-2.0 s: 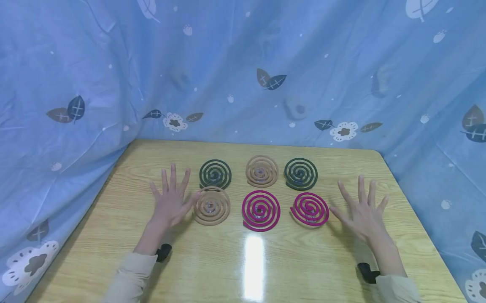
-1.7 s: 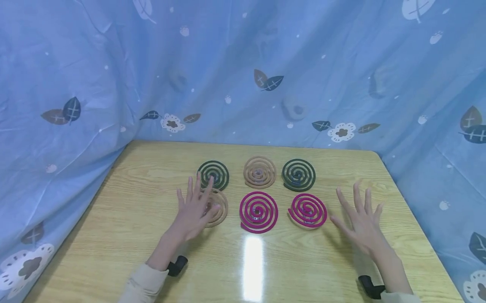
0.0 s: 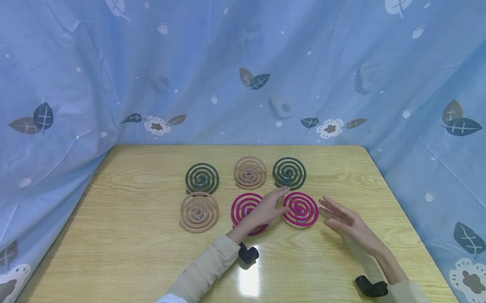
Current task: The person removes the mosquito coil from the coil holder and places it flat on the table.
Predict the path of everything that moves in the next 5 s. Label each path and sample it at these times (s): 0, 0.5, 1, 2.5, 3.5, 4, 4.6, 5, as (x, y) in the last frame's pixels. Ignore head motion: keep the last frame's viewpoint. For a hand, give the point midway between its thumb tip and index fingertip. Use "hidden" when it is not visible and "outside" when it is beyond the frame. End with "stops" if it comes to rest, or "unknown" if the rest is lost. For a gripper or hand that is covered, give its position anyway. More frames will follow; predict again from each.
magenta mosquito coil: (301, 210) (300, 210) (300, 209) (313, 213) (331, 221) (336, 226) (335, 221) (329, 219)
left hand: (292, 199) (290, 201) (291, 202) (301, 209) (319, 220) (323, 224) (322, 220) (317, 219)
right hand: (330, 210) (319, 211) (318, 213) (331, 216) (351, 227) (356, 229) (355, 223) (349, 222)

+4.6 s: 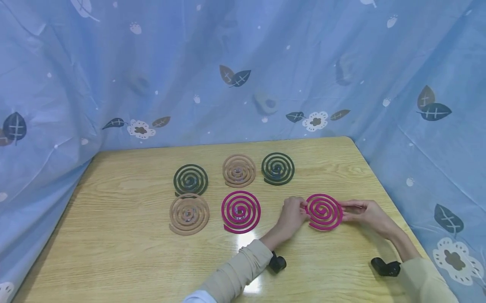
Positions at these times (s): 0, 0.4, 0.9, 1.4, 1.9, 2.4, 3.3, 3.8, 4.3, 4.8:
left hand: (312, 213) (306, 212) (311, 214) (311, 212) (310, 210) (309, 209) (287, 181) (277, 163) (271, 163) (269, 166)
right hand: (343, 213) (337, 212) (342, 214) (341, 212) (338, 210) (338, 209) (317, 190) (301, 172) (296, 167) (295, 168)

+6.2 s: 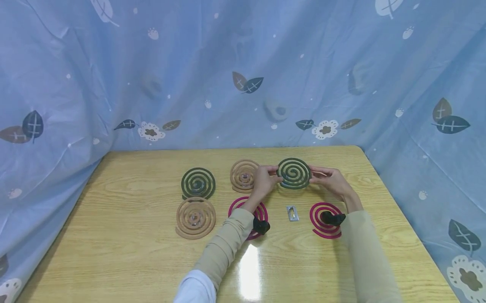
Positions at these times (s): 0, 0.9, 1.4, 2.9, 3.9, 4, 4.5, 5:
dark green mosquito coil: (293, 173) (306, 176) (313, 180) stops
left hand: (283, 172) (294, 176) (302, 181) (302, 182) (301, 184) (301, 184) (301, 182) (317, 183)
right hand: (310, 175) (322, 179) (332, 183) stops

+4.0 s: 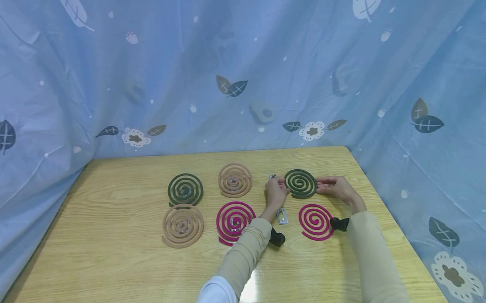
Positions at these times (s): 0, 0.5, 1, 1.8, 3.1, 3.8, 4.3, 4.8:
left hand: (289, 186) (289, 184) (304, 184) (268, 207) (219, 222) (222, 223) (222, 223) (226, 226)
right hand: (320, 185) (320, 184) (323, 184) (297, 205) (262, 219) (256, 222) (257, 223) (262, 225)

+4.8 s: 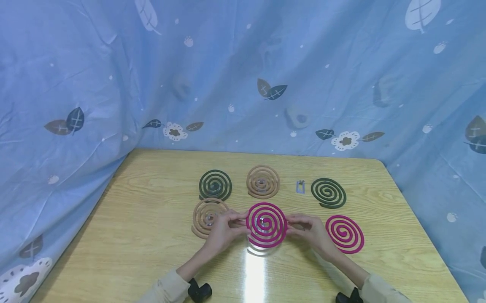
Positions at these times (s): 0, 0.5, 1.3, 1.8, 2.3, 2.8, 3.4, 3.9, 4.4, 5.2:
magenta mosquito coil: (267, 225) (275, 232) (284, 243) (288, 243) (291, 238) (290, 234) (287, 230) stops
left hand: (252, 225) (258, 232) (268, 243) (272, 242) (275, 237) (274, 234) (272, 230) (272, 229) (270, 226) (264, 186)
right hand: (288, 229) (298, 235) (307, 247) (310, 248) (311, 244) (311, 239) (308, 234) (306, 232) (305, 226) (291, 195)

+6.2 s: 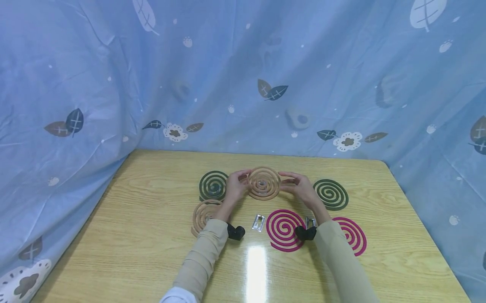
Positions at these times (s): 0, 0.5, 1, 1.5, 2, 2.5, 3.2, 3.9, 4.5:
tan mosquito coil: (264, 183) (264, 183) (267, 180) (276, 184) (282, 187) (287, 192) (286, 193) (282, 189) (282, 190)
left hand: (252, 179) (253, 178) (255, 176) (263, 182) (270, 185) (274, 190) (274, 189) (270, 187) (269, 189)
right hand: (281, 182) (281, 182) (285, 181) (294, 187) (302, 189) (306, 195) (304, 195) (300, 192) (299, 193)

